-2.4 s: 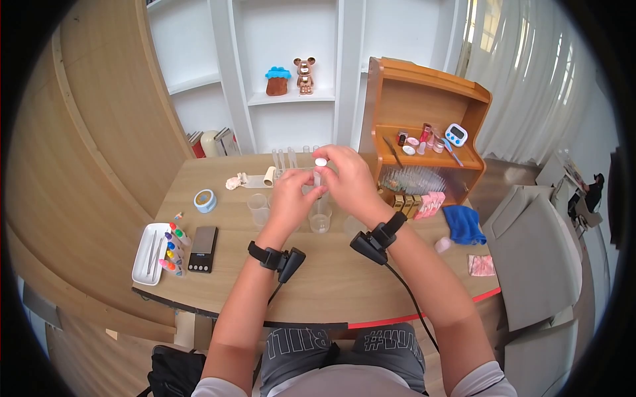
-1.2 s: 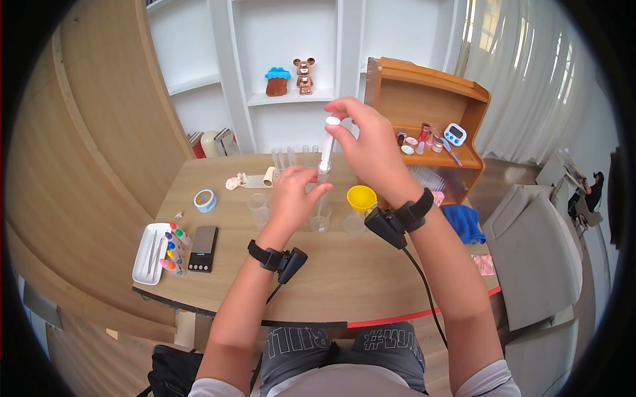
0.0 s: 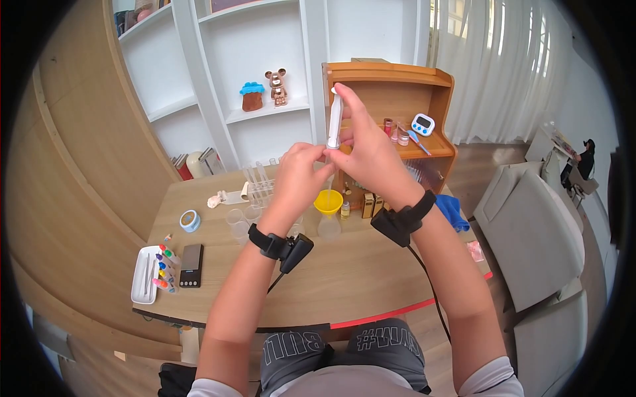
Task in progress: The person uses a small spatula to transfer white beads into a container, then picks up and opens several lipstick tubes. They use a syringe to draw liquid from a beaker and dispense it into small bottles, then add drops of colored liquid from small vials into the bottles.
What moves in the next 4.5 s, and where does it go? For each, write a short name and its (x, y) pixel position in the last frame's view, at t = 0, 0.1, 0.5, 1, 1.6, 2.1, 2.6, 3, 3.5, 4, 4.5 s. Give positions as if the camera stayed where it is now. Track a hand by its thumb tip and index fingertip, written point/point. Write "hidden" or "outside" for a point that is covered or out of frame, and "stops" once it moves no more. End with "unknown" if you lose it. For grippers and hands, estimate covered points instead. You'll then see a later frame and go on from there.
clear syringe with white plunger: (332, 147) (331, 149) (329, 158) (332, 164) (332, 152) (326, 165) (320, 168) (319, 166) (319, 166) (322, 161) (304, 161)
left hand: (333, 166)/(328, 155) (331, 167)/(328, 157) (330, 171)/(328, 159) (333, 169)/(330, 158) (336, 160)/(333, 143) (329, 173)/(327, 156) (325, 175)/(321, 158) (322, 173)/(319, 156) (319, 173)/(317, 156) (327, 178)/(316, 161) (307, 176)/(300, 161)
right hand: (328, 153)/(339, 89) (329, 154)/(335, 95) (329, 156)/(331, 126) (331, 154)/(335, 138) (332, 142)/(337, 127) (328, 154)/(329, 142) (321, 157)/(322, 143) (318, 155)/(320, 142) (319, 155)/(320, 143) (322, 143)/(326, 132) (305, 132)/(310, 117)

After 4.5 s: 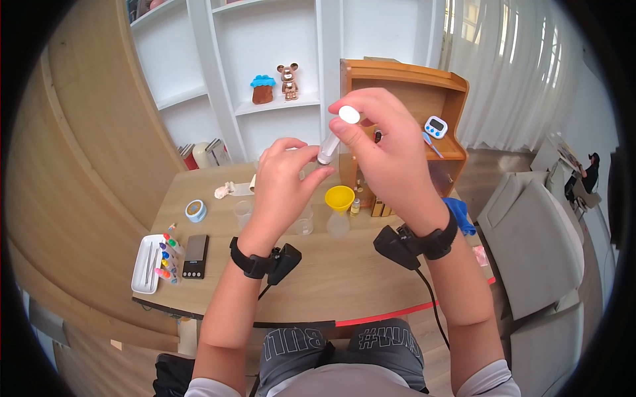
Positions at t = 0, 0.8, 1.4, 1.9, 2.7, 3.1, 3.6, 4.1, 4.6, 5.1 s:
clear syringe with white plunger: (327, 154) (296, 186) (297, 181) (296, 177) (333, 118) (362, 142) (347, 169) (349, 168) (311, 162) (301, 188)
left hand: (326, 170)/(319, 155) (302, 198)/(294, 187) (305, 199)/(294, 190) (302, 195)/(295, 185) (247, 213)/(248, 210) (250, 216)/(251, 214) (251, 217)/(252, 217) (255, 218)/(256, 218) (267, 222)/(264, 219) (300, 240)/(288, 225)
right hand: (335, 124)/(339, 110) (289, 156)/(295, 152) (289, 144)/(298, 141) (292, 185)/(298, 129) (333, 121)/(368, 55) (364, 145)/(388, 83) (348, 171)/(352, 136) (357, 159)/(363, 146) (319, 154)/(324, 138) (305, 181)/(307, 162)

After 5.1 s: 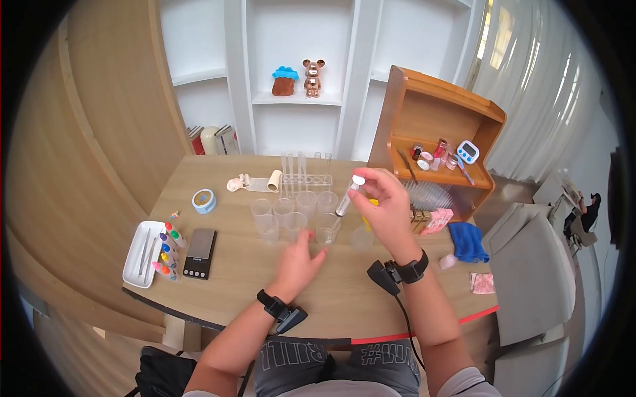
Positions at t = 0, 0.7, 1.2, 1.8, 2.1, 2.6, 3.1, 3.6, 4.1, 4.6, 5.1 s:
clear syringe with white plunger: (347, 198) (339, 209) (333, 212) (351, 207) (347, 206) (348, 210) (354, 210) (357, 205) (357, 209) (357, 211) (377, 195)
left hand: (323, 250)/(312, 233) (333, 245)/(316, 221) (334, 245)/(319, 222) (331, 253)/(328, 227) (330, 254)/(327, 228) (327, 253)/(325, 228) (326, 253)/(324, 228) (325, 252)/(323, 228) stops
right hand: (352, 192)/(356, 171) (344, 199)/(343, 183) (339, 202)/(336, 186) (354, 196)/(352, 182) (347, 200)/(346, 186) (352, 202)/(351, 189) (358, 200)/(358, 189) (367, 198)/(366, 187) (373, 200)/(370, 187) (374, 198)/(376, 190) (390, 184)/(397, 172)

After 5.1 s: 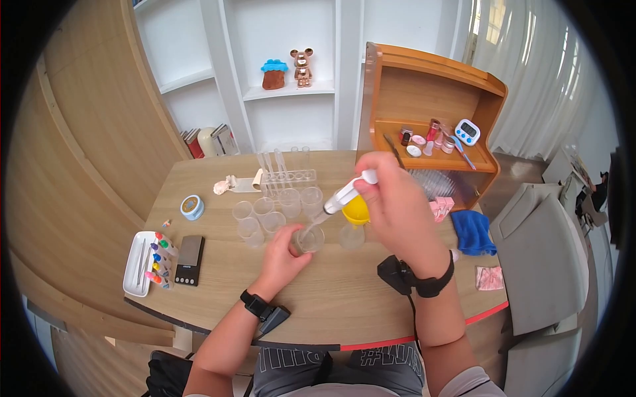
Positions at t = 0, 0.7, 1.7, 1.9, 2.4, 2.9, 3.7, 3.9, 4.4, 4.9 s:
clear syringe with white plunger: (341, 198) (444, 171) (370, 180) (369, 178) (373, 173) (379, 178) (398, 167) (408, 166) (379, 187) (300, 216)
right hand: (357, 182)/(364, 168) (497, 144)/(490, 133) (362, 181)/(370, 141) (359, 196)/(364, 142) (368, 182)/(378, 127) (377, 174)/(384, 127) (400, 158)/(420, 132) (413, 155)/(438, 132) (385, 186)/(428, 162) (299, 219)/(313, 207)

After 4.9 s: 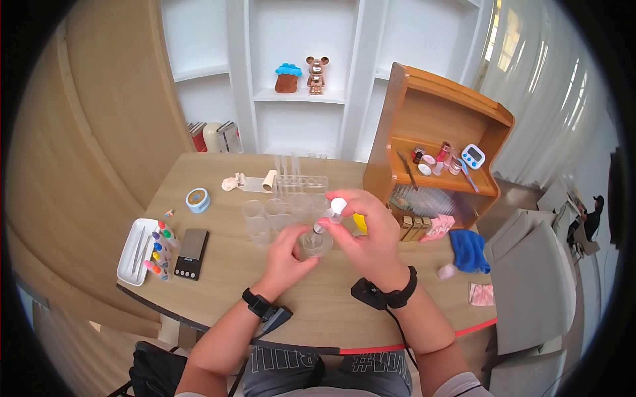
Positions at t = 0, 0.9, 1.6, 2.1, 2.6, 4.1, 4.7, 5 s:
clear syringe with white plunger: (327, 218) (324, 220) (333, 220) (336, 219) (336, 215) (331, 213) (332, 211) (336, 205)
right hand: (325, 222)/(342, 212) (323, 223)/(326, 214) (331, 216)/(329, 207) (336, 212)/(331, 200) (334, 214)/(330, 198) (328, 220)/(323, 183) (330, 221)/(328, 178) (334, 217)/(349, 164)

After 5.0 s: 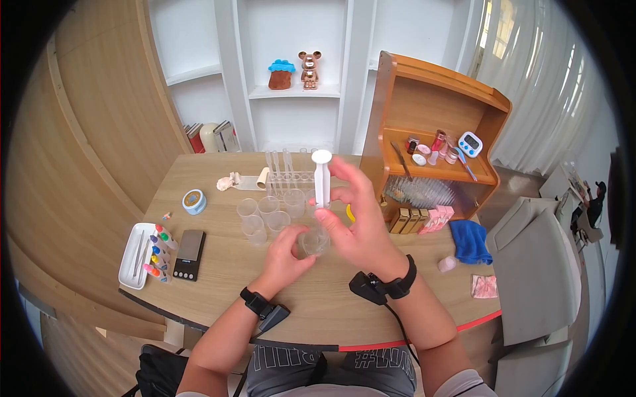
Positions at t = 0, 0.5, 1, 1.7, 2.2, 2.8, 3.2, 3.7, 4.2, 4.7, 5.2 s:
clear syringe with white plunger: (322, 200) (384, 172) (449, 157) (391, 166) (388, 168) (383, 169) (382, 170) (378, 184) (379, 190) (381, 195) (378, 198)
small clear beaker: (313, 242) (312, 240) (311, 241) (309, 238) (309, 236) (311, 226) stops
left hand: (314, 257)/(308, 229) (316, 255)/(304, 230) (318, 256)/(306, 230) (316, 254)/(301, 222) (311, 252)/(296, 248) (313, 252)/(312, 244) stops
right hand: (321, 213)/(333, 157) (392, 172)/(445, 118) (462, 157)/(515, 121) (393, 166)/(420, 119) (386, 170)/(408, 121) (383, 173)/(399, 126) (382, 174)/(401, 125) (377, 193)/(396, 142) (377, 197)/(398, 149) (382, 196)/(397, 159) (385, 191)/(388, 179)

